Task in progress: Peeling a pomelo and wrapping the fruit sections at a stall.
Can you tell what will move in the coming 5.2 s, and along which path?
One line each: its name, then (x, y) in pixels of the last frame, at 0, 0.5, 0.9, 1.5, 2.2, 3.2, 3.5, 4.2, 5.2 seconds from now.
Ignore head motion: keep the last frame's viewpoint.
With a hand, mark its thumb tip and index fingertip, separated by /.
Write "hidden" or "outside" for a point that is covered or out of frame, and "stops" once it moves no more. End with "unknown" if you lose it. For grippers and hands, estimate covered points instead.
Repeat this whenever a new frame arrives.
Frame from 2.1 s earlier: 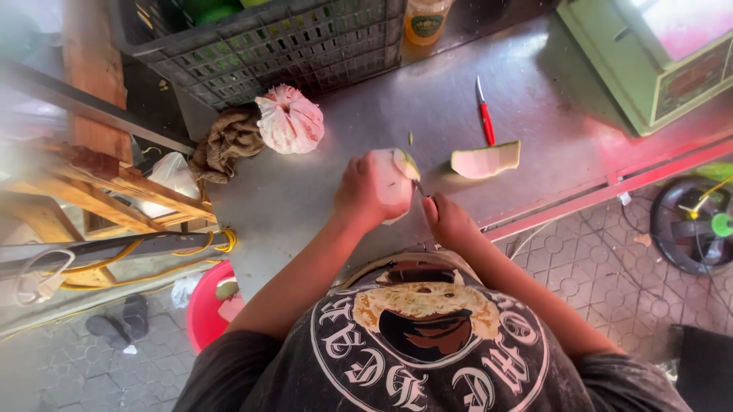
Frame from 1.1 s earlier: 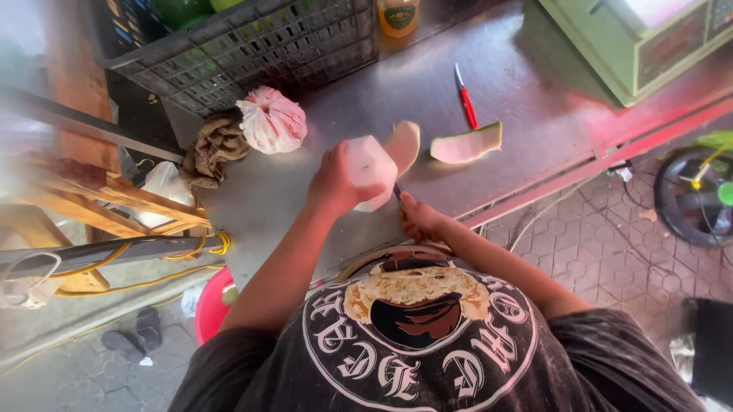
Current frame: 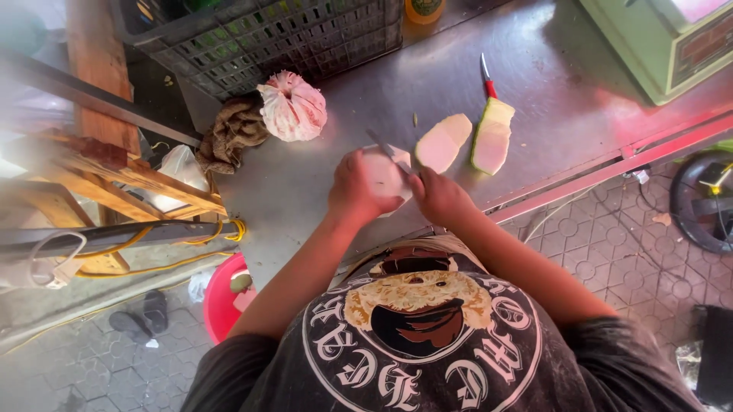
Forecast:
pomelo with pale pink pith: (385, 177) (384, 182) (388, 179) (368, 177) (365, 181) (364, 183) (361, 185) (362, 192) (355, 199)
wooden-handled knife: (396, 161) (408, 163) (416, 192) (407, 189) (400, 185) (372, 161) (373, 163) (394, 178) (401, 195)
bunch of pink peel scraps: hidden hidden hidden (421, 150) (360, 143) stops
left hand: (400, 198)/(368, 151) (401, 200)/(376, 154) (402, 201)/(367, 149) (376, 202)/(344, 153) (383, 207)/(339, 156) (376, 214)/(341, 166) (375, 215)/(342, 165) (369, 216)/(336, 161) (370, 212)/(322, 176)
right hand: (413, 178)/(423, 181) (420, 178)/(426, 202) (418, 187)/(420, 211) (414, 188)/(412, 212) (404, 190)/(407, 188) (403, 180)/(403, 169) (397, 179)/(404, 174) (399, 192)/(405, 185) (412, 211)/(420, 200)

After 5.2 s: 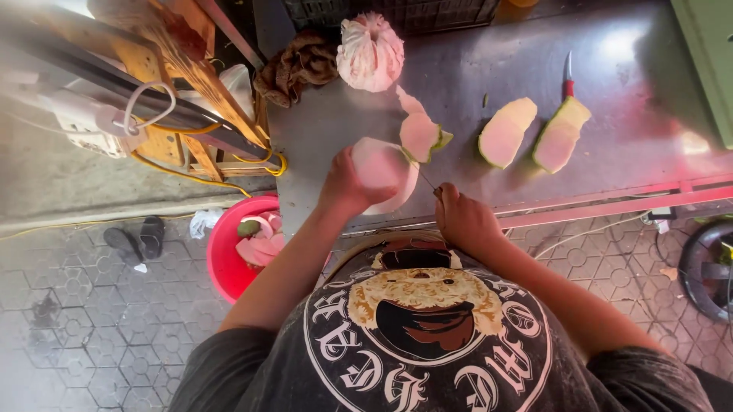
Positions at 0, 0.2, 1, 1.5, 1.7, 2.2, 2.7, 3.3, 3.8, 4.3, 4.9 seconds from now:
pomelo with pale pink pith: (383, 175) (385, 175) (386, 183) (382, 183) (377, 174) (392, 178) (412, 162) (410, 162) (414, 167) (412, 169) (402, 175)
wooden-handled knife: (429, 183) (419, 178) (418, 192) (422, 165) (421, 154) (427, 135) (437, 197) (424, 174) (423, 148) (420, 145) (450, 194)
left hand: (395, 192)/(355, 144) (394, 193)/(352, 138) (391, 196)/(355, 147) (380, 198)/(339, 153) (377, 190)/(353, 164) (398, 222)/(364, 149) (418, 195)/(388, 126) (418, 197)/(388, 132) (418, 200)/(395, 138) (414, 204)/(390, 138) (404, 215)/(374, 149)
right hand: (437, 202)/(448, 193) (435, 205)/(447, 197) (421, 204)/(429, 198) (422, 187)/(427, 190) (412, 180)/(420, 182) (425, 165)/(427, 162) (460, 214)/(462, 201) (446, 194)/(455, 179) (440, 167)/(447, 165) (438, 157)/(433, 181) (471, 200)/(461, 223)

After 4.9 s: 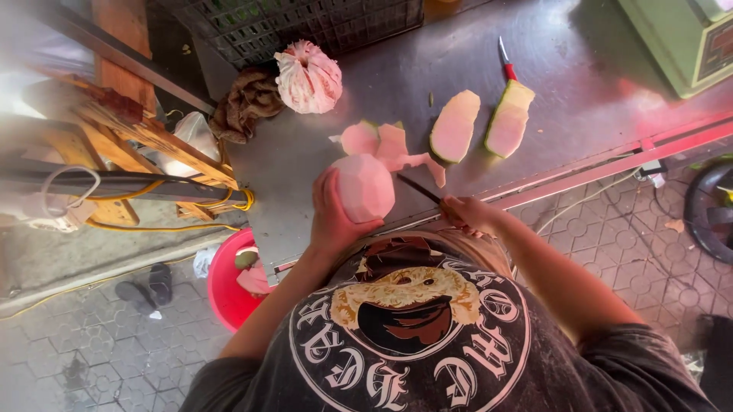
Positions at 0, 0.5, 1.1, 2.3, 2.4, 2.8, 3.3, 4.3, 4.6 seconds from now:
wooden-handled knife: (425, 192) (472, 122) (481, 123) (489, 112) (498, 117) (495, 104) (323, 173) (442, 127) (398, 157)
long green-edged peel slice: (508, 119) (511, 113) (475, 113) (447, 94) (459, 91) (435, 87) (225, 267) hidden hidden
oval green-edged peel slice: (454, 127) (454, 127) (451, 127) (457, 130) (465, 128) (437, 136) (254, 304) hidden hidden
bunch of pink peel scraps: (378, 143) (382, 149) (400, 154) (399, 156) (394, 151) (347, 117) (233, 304) hidden hidden
left hand: (379, 225)/(333, 168) (376, 158)/(345, 118) (395, 154)/(379, 124) (378, 171)/(374, 162) (373, 156)/(371, 146) (336, 107)/(333, 90) (249, 293)/(241, 269) (336, 211)/(314, 183) (333, 175)/(350, 191)
right hand: (446, 194)/(442, 219) (468, 156)/(491, 148) (469, 160)/(488, 148) (458, 142)/(469, 137) (464, 141)/(476, 136) (458, 141)/(465, 133) (340, 231)/(330, 210) (442, 157)/(439, 160) (397, 182)/(402, 192)

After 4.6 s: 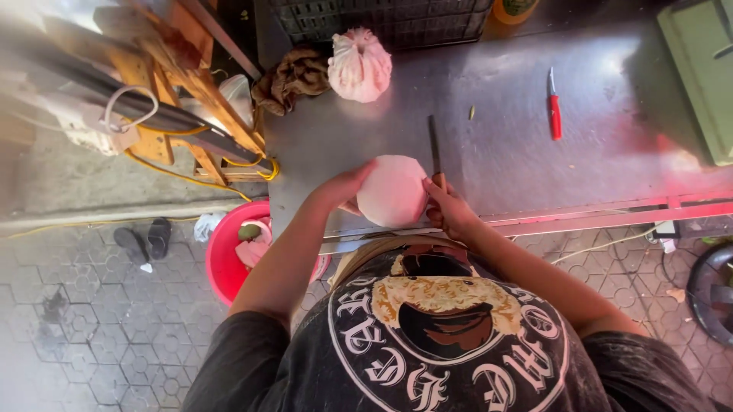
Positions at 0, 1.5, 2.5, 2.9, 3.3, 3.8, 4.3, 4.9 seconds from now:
pomelo with pale pink pith: (393, 191) (411, 173) (417, 172) (416, 172) (409, 173) (416, 172) (425, 167) (422, 165)
wooden-handled knife: (436, 158) (451, 169) (423, 179) (434, 165) (466, 140) (502, 155) (524, 184) (428, 195)
small pith scrap: hidden hidden hidden (418, 165) (464, 139) (492, 160) (499, 157) (499, 157)
left hand: (372, 160)/(379, 181) (418, 214)/(377, 142) (418, 207)/(396, 147) (416, 210)/(398, 148) (416, 212)/(385, 153) (398, 190)/(378, 137) (418, 205)/(429, 150) (434, 198)/(397, 132)
right hand: (430, 182)/(431, 193) (465, 187)/(469, 180) (443, 198)/(444, 163) (448, 184)/(445, 147) (470, 174)/(474, 143) (499, 183)/(496, 154) (516, 174)/(534, 158) (438, 214)/(461, 177)

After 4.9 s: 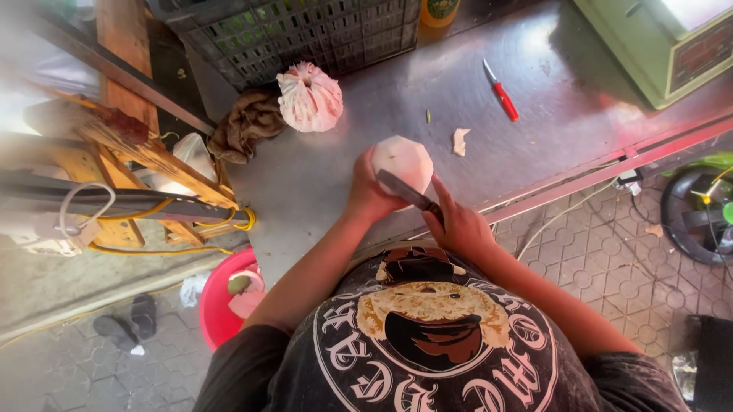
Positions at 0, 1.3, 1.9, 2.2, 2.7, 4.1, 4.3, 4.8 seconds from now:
pomelo with pale pink pith: (401, 167) (406, 179) (410, 184) (398, 171) stops
wooden-handled knife: (412, 196) (436, 171) (418, 139) (423, 119) (469, 133) (497, 140) stops
curved pith shaving: hidden (420, 161) (411, 148) (405, 151) (351, 170) hidden hidden hidden
left hand: (419, 196)/(370, 140) (395, 207)/(403, 143) (391, 217)/(406, 146) (416, 194)/(398, 134) (353, 165)/(363, 163) (235, 239)/(205, 249) (356, 199)/(327, 171) (383, 200)/(353, 168)
right hand: (427, 211)/(441, 171) (448, 186)/(441, 154) (434, 159)/(424, 139) (438, 152)/(433, 121) (466, 158)/(479, 146) (505, 127)/(518, 112) (507, 101)/(519, 85) (431, 114)/(429, 109)

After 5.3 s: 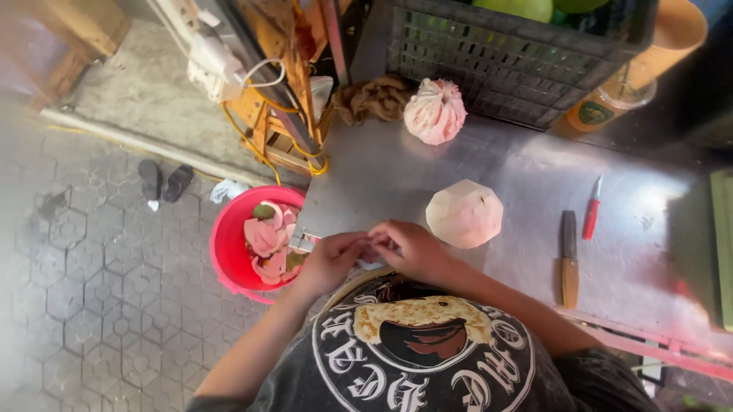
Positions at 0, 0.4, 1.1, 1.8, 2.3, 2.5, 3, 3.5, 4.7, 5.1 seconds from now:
pomelo with pale pink pith: (464, 214) (464, 214) (452, 211) (454, 209) (445, 199) (438, 189) (427, 177) (426, 174) (438, 208) (424, 187)
small red-handled knife: (592, 209) (591, 192) (535, 195) (470, 203) (470, 212) (466, 208) (447, 201) (447, 213) (456, 202) (452, 203)
left hand: (362, 247)/(374, 236) (246, 226)/(235, 218) (452, 250)/(449, 169) (448, 240)/(451, 178) (441, 221)/(439, 160) (437, 203)/(435, 156) (433, 174)/(409, 141) (430, 161)/(413, 147) (439, 237)/(440, 182) (431, 186)/(416, 154)
right hand: (385, 248)/(383, 233) (587, 192)/(595, 189) (547, 209)/(546, 206) (483, 237)/(477, 209) (481, 247)/(474, 219) (475, 246)/(470, 218) (453, 233)/(450, 208) (459, 244)/(452, 216) (472, 227)/(462, 204) (459, 234)/(455, 211)

